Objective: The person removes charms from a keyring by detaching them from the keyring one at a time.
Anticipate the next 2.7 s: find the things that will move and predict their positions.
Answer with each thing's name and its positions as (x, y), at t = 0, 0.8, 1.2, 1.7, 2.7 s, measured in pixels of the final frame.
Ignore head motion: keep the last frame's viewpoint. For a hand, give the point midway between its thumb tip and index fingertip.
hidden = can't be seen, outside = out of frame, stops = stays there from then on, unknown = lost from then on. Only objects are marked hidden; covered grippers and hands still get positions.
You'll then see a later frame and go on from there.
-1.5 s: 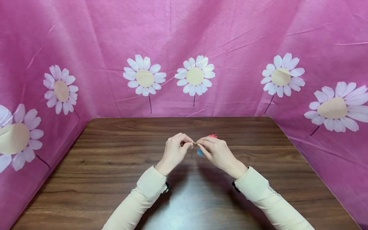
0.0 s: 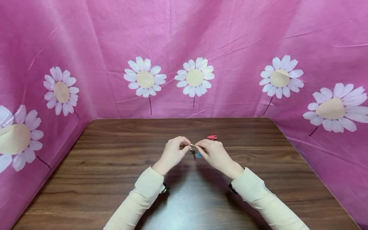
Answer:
metal keyring with key: (193, 150) (191, 146) (176, 134) (181, 148) (174, 145)
blue charm with gold clasp: (199, 154) (196, 151) (201, 153) (208, 150) (213, 147)
left hand: (194, 147) (193, 142) (178, 133) (184, 142) (176, 141)
right hand: (199, 148) (199, 144) (205, 146) (213, 142) (220, 143)

